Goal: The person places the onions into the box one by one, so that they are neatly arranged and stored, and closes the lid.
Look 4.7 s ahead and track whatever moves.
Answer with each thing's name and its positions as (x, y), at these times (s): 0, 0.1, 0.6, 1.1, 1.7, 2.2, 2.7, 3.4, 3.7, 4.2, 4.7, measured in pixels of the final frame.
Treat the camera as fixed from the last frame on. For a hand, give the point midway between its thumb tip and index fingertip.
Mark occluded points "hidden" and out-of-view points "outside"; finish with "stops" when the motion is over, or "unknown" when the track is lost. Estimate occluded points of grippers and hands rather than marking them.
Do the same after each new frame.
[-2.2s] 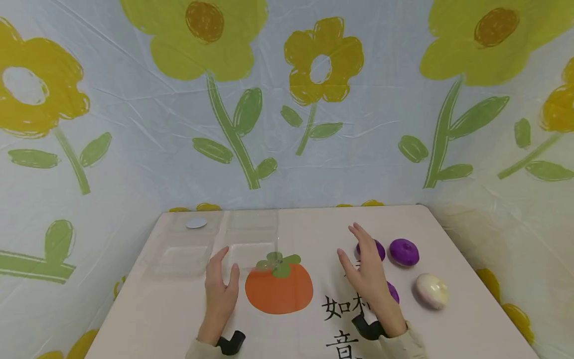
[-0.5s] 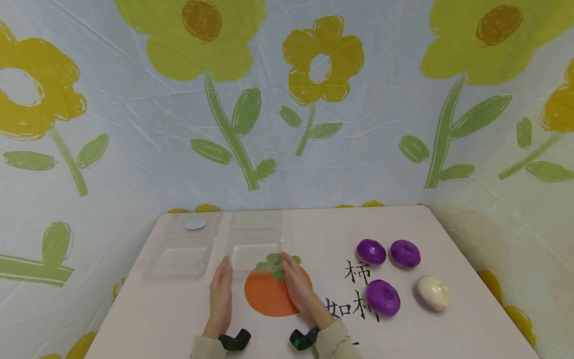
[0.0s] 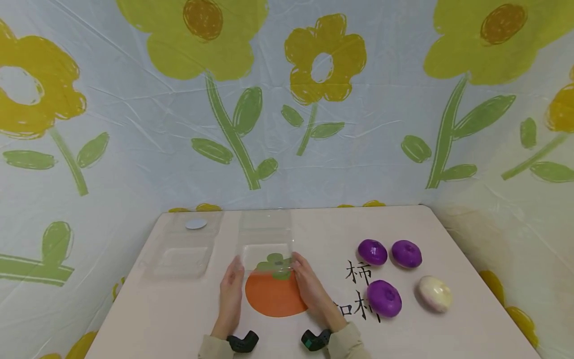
clear plastic clamshell box: (265, 244) (268, 244) (281, 244) (288, 246) (291, 251) stops
left hand: (239, 263) (242, 263) (256, 262) (267, 265) (270, 272) stops
right hand: (294, 261) (297, 261) (313, 259) (320, 259) (322, 268) (322, 270) (322, 271) (323, 269) (329, 266) (371, 259) (397, 271)

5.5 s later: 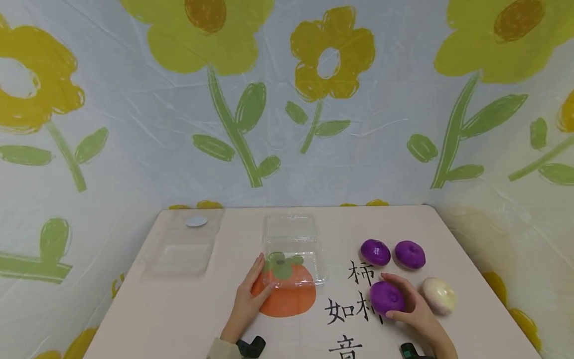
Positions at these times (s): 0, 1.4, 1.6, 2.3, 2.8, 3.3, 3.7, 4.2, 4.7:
purple onion: (387, 299) (378, 289) (374, 284) (357, 265) (340, 255) (323, 246) (306, 245) (287, 252) (282, 258)
right hand: (389, 295) (379, 286) (375, 280) (358, 264) (340, 253) (322, 244) (304, 244) (286, 251) (282, 256)

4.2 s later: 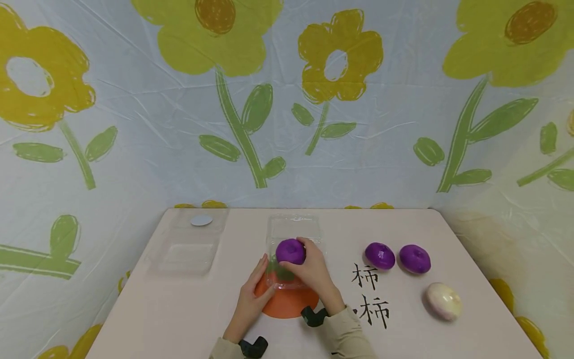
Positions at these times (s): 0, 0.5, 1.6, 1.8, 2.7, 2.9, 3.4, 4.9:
purple onion: (379, 255) (379, 255) (379, 255) (379, 255) (379, 255) (379, 255) (380, 256) (374, 244)
right hand: (290, 252) (286, 256) (287, 255) (294, 251) (370, 237) (383, 239) (384, 252) (376, 241)

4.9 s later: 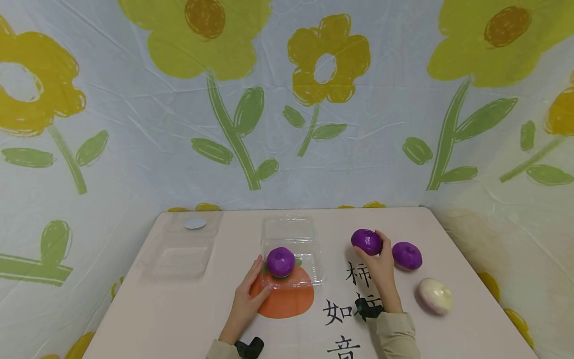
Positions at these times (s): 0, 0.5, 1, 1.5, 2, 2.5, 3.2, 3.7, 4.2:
purple onion: (367, 242) (356, 235) (339, 240) (328, 249) (317, 258) (309, 263) (306, 266) stops
right hand: (369, 239) (358, 234) (339, 240) (326, 251) (316, 259) (308, 262) stops

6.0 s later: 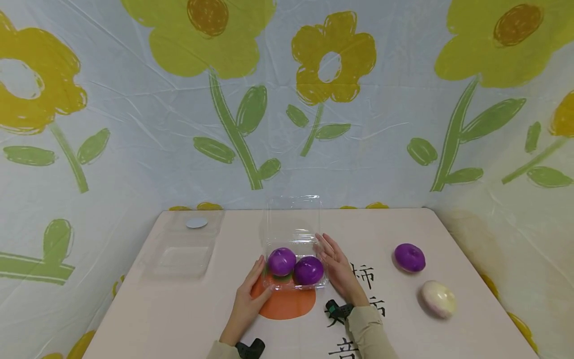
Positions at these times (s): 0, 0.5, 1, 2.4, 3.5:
clear plastic clamshell box: (294, 249) (295, 254) (295, 262) stops
left hand: (271, 275) (271, 275) (271, 275) (265, 277) (270, 289)
right hand: (324, 245) (325, 243) (323, 248) (328, 276) (325, 289)

